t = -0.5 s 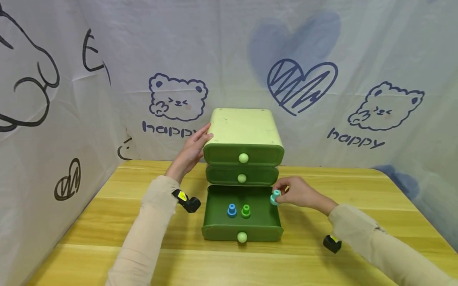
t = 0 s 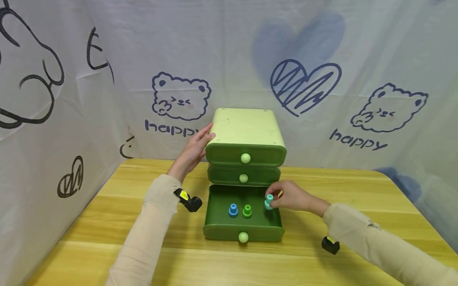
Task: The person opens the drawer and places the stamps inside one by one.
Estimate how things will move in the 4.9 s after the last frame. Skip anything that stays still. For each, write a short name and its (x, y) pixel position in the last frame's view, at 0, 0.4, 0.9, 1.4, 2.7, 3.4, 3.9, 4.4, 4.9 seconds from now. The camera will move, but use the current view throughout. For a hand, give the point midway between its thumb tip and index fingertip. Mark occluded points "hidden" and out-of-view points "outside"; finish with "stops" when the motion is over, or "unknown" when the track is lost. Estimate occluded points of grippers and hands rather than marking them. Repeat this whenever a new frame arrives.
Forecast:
turquoise stamp: (269, 202) (263, 206) (256, 209) stops
right hand: (265, 199) (259, 204) (254, 207) (252, 207) (251, 211) (245, 238) (238, 240) (235, 238) (239, 225)

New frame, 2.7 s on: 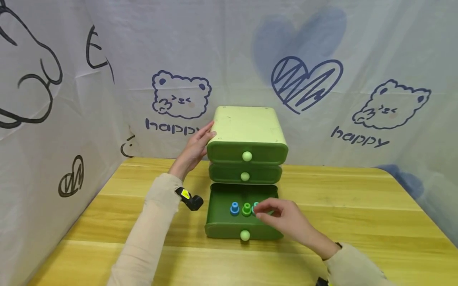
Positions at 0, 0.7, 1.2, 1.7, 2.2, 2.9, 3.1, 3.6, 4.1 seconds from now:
green drawer with round knob: (245, 214) (245, 214) (245, 214) (244, 213) (246, 207) (245, 200) (245, 197) (244, 193) (244, 190)
right hand: (252, 210) (247, 236) (239, 238) (237, 237) (241, 223) (239, 208) (239, 205) (239, 199) (239, 197)

